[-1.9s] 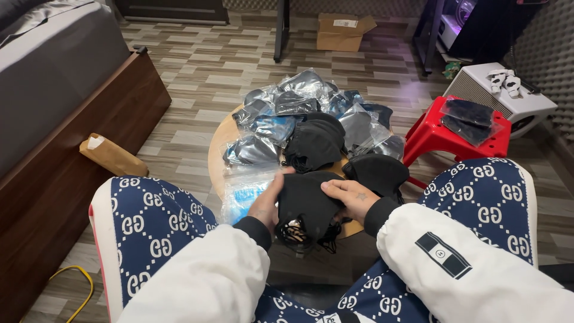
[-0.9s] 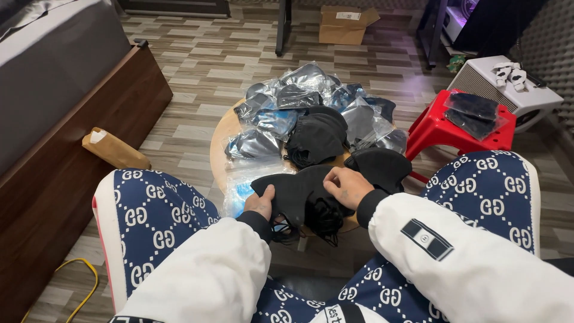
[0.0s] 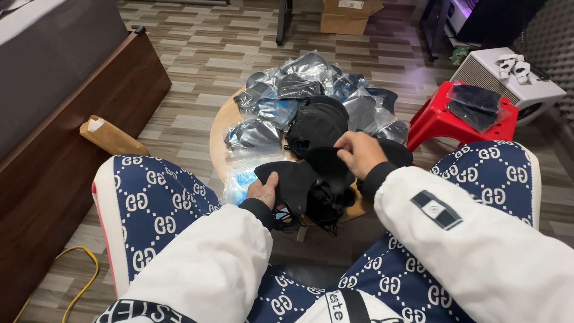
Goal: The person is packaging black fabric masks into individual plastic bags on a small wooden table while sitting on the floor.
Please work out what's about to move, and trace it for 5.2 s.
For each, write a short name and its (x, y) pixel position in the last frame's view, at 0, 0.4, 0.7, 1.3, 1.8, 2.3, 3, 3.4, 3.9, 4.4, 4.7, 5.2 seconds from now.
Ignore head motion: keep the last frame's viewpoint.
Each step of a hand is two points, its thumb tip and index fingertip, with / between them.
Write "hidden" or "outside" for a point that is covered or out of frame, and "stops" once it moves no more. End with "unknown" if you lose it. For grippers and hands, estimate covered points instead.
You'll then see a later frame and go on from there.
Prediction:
stack of black fabric masks: (287, 184) (285, 184) (296, 188) (308, 190) (310, 182) (310, 184) (292, 183) (291, 184) (275, 178) (294, 182) (299, 185) (303, 185)
black fabric mask: (328, 169) (313, 186) (307, 186) hidden hidden hidden hidden hidden hidden hidden hidden hidden
black fabric mask: hidden hidden hidden hidden hidden hidden (323, 177) (323, 175) (327, 163) (309, 180) stops
left hand: (284, 168)/(271, 177) (279, 167)/(269, 174) (290, 174)/(283, 174) (300, 166)/(292, 179) (277, 148)/(293, 147) (282, 160)/(290, 166) (291, 168)/(277, 175) (290, 168)/(273, 175) (271, 163)/(255, 174) (295, 166)/(285, 170) (297, 168)/(289, 173) (290, 166)/(286, 173)
right hand: (341, 155)/(340, 148) (330, 170)/(328, 165) (325, 176)/(329, 174) (325, 174)/(328, 172) (326, 167)/(320, 174) (324, 167)/(320, 176) (328, 181)/(327, 179) (335, 174)/(339, 169) (354, 149)/(353, 145) (329, 168)/(331, 165) (325, 172)/(327, 171) (326, 170)/(328, 170)

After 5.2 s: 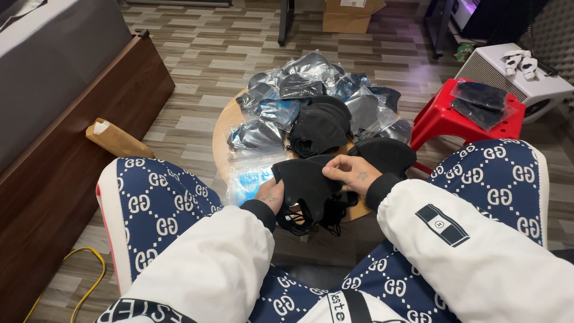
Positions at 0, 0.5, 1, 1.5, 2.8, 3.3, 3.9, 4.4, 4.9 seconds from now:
stack of black fabric masks: (303, 187) (311, 187) (312, 182) (320, 183) (322, 168) (322, 167) (320, 168) (319, 169) (326, 158)
clear plastic bag: hidden hidden hidden hidden (261, 185) (264, 185) (254, 155) (255, 151) (262, 162)
left hand: (290, 167)/(286, 175) (301, 166)/(295, 175) (283, 152)/(297, 149) (301, 178)/(296, 175) (259, 182)/(240, 181) (241, 173)/(231, 176) (250, 158)/(244, 151) (253, 152)/(251, 146) (275, 163)/(268, 162)
right hand: (327, 171)/(329, 171) (323, 168)/(326, 166) (323, 163)/(318, 172) (330, 154)/(332, 160) (332, 163)/(336, 162) (332, 162)/(337, 161) (331, 162)/(334, 161) (328, 164)/(331, 162) (332, 150)/(334, 149)

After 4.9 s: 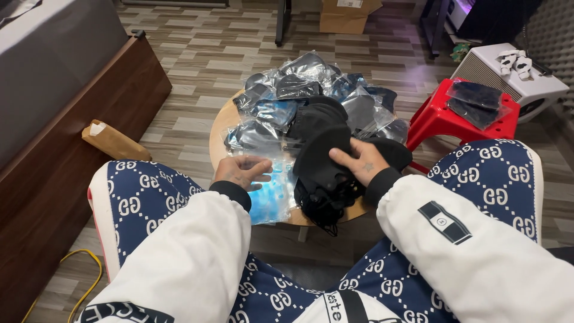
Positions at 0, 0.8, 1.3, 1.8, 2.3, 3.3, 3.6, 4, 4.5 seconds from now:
stack of black fabric masks: (323, 159) (323, 158) (312, 181) (308, 188) (310, 163) (301, 160) (285, 135) (312, 134) (331, 135)
clear plastic bag: (260, 163) (273, 196) (287, 197) (298, 185) (303, 161) (300, 158) (281, 132) (308, 132) (331, 132)
left hand: (272, 164)/(266, 163) (301, 188)/(294, 180) (307, 176)/(297, 170) (302, 174)/(287, 138) (287, 159)/(274, 147) (287, 152)/(278, 150) (266, 136)/(262, 137) (289, 150)/(285, 149) (313, 160)/(307, 159)
right hand: (329, 151)/(331, 150) (326, 154)/(323, 144) (322, 177)/(314, 167) (324, 183)/(314, 175) (330, 161)/(329, 163) (327, 154)/(327, 153) (331, 149)/(325, 152) (334, 154)/(335, 152) (351, 139)/(365, 135)

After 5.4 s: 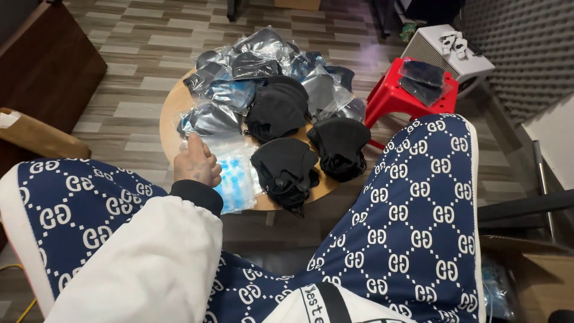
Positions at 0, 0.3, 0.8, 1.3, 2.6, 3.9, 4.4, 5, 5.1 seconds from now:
bunch of black fabric masks: (284, 164) (284, 164) (284, 164) (284, 164) (284, 164) (281, 161) (263, 182) (249, 182) (251, 182)
left hand: (193, 135)/(203, 156) (197, 134)/(207, 154) (197, 135)/(209, 155) (198, 138)/(209, 157) (214, 145)/(216, 166) (229, 158)/(227, 178) (273, 164)/(264, 170) (252, 168)/(244, 175) (253, 169)/(245, 175)

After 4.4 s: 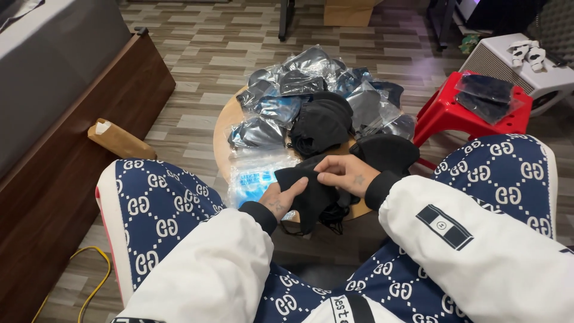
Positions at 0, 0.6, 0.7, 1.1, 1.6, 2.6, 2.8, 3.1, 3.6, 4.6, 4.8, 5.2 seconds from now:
bunch of black fabric masks: (305, 191) (291, 191) (292, 191) (292, 193) (292, 194) (305, 193) (306, 194) (308, 191) (309, 188) (290, 190) stops
black fabric mask: hidden (324, 179) (324, 179) (324, 179) (328, 177) (311, 191) (311, 192) hidden hidden hidden hidden hidden
left hand: (314, 176)/(304, 182) (292, 179)/(284, 186) (294, 180)/(285, 185) (294, 180)/(287, 187) (290, 181)/(285, 186) (296, 156)/(297, 180) (299, 153)/(296, 179) (296, 164)/(294, 179) (282, 157)/(292, 156) (281, 174)/(274, 182) stops
right hand: (321, 177)/(317, 175) (333, 185)/(332, 180) (334, 188)/(331, 182) (337, 188)/(334, 176) (343, 166)/(344, 159) (321, 181)/(323, 175) (320, 181)/(321, 174) (320, 176)/(320, 179) (322, 172)/(318, 179) (326, 186)/(326, 183) (326, 188)/(324, 182) (337, 173)/(336, 162)

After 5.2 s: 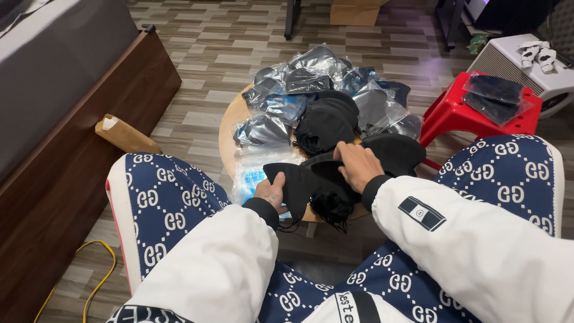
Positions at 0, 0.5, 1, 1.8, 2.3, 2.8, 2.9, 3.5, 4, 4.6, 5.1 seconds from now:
bunch of black fabric masks: (292, 185) (283, 179) (305, 187) (315, 183) (320, 189) (302, 189) (290, 188) (296, 186) (295, 188) (283, 179) (292, 182)
black fabric mask: (330, 177) (340, 159) (316, 184) hidden hidden hidden hidden hidden hidden hidden hidden
black fabric mask: hidden hidden hidden hidden hidden hidden (326, 174) (326, 174) (331, 175) (347, 164) (322, 182)
left hand: (285, 168)/(277, 177) (271, 167)/(266, 175) (298, 171)/(294, 183) (285, 152)/(293, 156) (293, 157)/(304, 160) (291, 172)/(282, 180) (280, 172)/(272, 179) (286, 170)/(275, 176) (285, 171)/(275, 176) (272, 165)/(266, 171) (287, 165)/(279, 171)
right hand: (342, 170)/(341, 159) (352, 140)/(350, 135) (327, 176)/(328, 171) (330, 167)/(325, 173) (325, 169)/(321, 180) (329, 173)/(328, 175) (334, 178)/(334, 176) (336, 189)/(334, 182) (346, 171)/(346, 161) (363, 145)/(361, 140) (334, 160)/(332, 156)

